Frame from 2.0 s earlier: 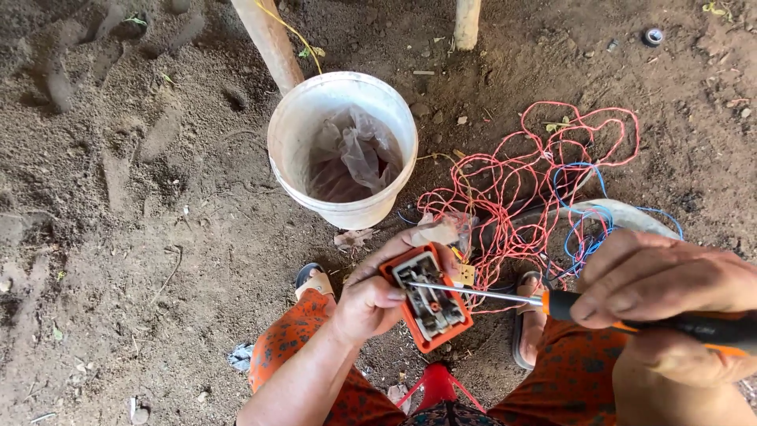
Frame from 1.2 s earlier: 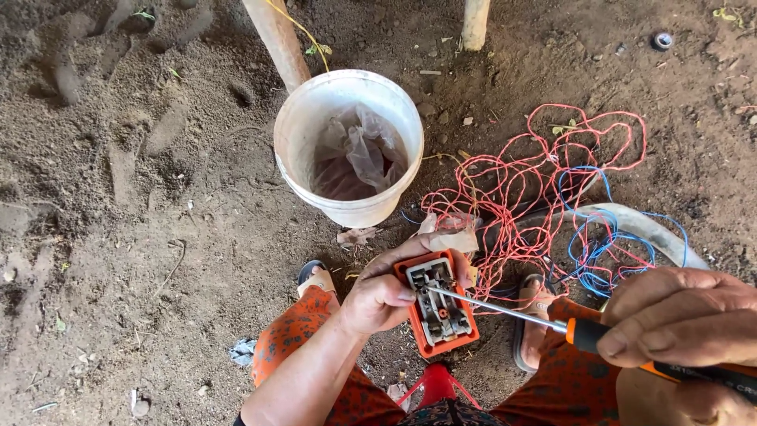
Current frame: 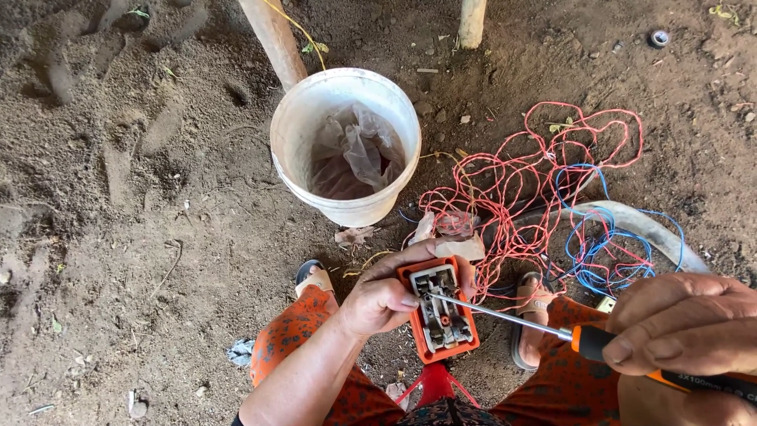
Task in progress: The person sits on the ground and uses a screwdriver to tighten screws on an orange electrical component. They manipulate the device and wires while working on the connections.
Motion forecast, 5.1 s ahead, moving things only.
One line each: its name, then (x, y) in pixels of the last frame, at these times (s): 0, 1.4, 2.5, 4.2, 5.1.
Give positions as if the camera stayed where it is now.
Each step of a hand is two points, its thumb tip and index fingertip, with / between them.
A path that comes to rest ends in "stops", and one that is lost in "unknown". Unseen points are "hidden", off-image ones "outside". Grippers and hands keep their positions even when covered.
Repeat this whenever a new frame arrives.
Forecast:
orange electrical switch box: (439, 309) (457, 297) (459, 309) (422, 303) (420, 275)
orange and black screwdriver: (597, 343) (683, 362) (617, 341) (579, 341) (564, 364)
left hand: (414, 303)/(459, 257) (443, 278)/(477, 246) (443, 281)/(494, 261) (396, 287)/(458, 247) (397, 264)/(443, 218)
right hand: (724, 400)/(657, 358) outside/(681, 342) (687, 372)/(623, 324) (666, 393)/(628, 336) outside/(603, 406)

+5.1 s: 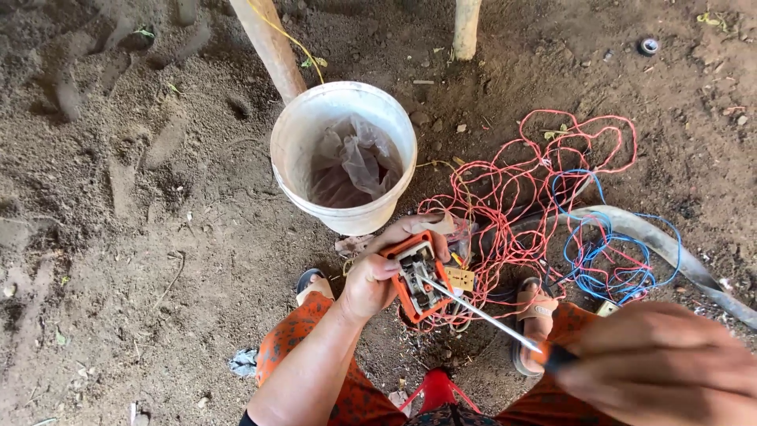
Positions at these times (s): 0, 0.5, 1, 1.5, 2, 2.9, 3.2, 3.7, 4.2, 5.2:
orange electrical switch box: (418, 277) (413, 267) (411, 245) (410, 248) (406, 252) (405, 267) (406, 269) (388, 279) (381, 287) (381, 289)
orange and black screwdriver: (556, 359) (583, 345) (571, 324) (560, 321) (532, 332) (541, 339) (536, 343) (516, 359) (511, 372) (511, 373)
left hand: (395, 266)/(439, 221) (392, 261)/(432, 214) (393, 226)/(412, 215) (403, 229)/(433, 201) (392, 234)/(434, 202) (388, 243)/(442, 207) (387, 241)/(410, 222) (361, 245)/(421, 253) (353, 250)/(385, 239) (355, 251)/(384, 237)
right hand: outside/(593, 398) (636, 399)/(612, 368) (568, 362)/(559, 323) (553, 366)/(547, 318) (530, 382)/(529, 344) (558, 403)/(554, 356) (589, 398)/(548, 376) (568, 383)/(542, 365) (530, 413)/(523, 393) (522, 411)/(524, 400)

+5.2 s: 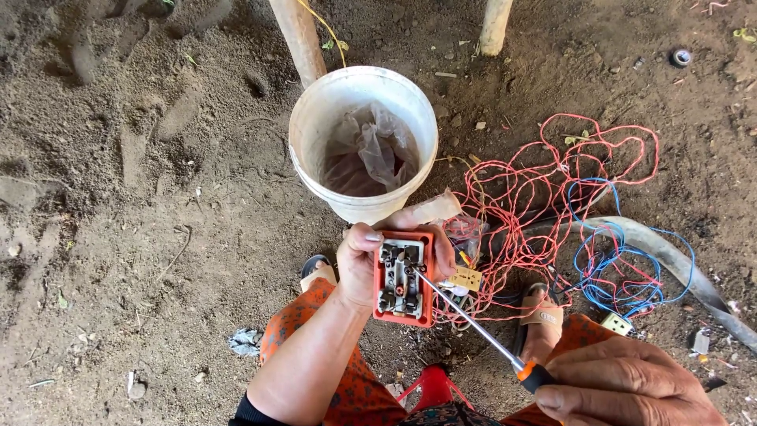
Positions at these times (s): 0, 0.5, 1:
orange electrical switch box: (403, 278) (404, 279) (429, 266)
orange and black screwdriver: (532, 375) (534, 376) (645, 363)
left hand: (378, 237)/(412, 225) (377, 242)/(409, 223) (402, 232)/(438, 207)
right hand: (542, 414)/(546, 404) (547, 414)/(549, 398) (622, 357)/(627, 353)

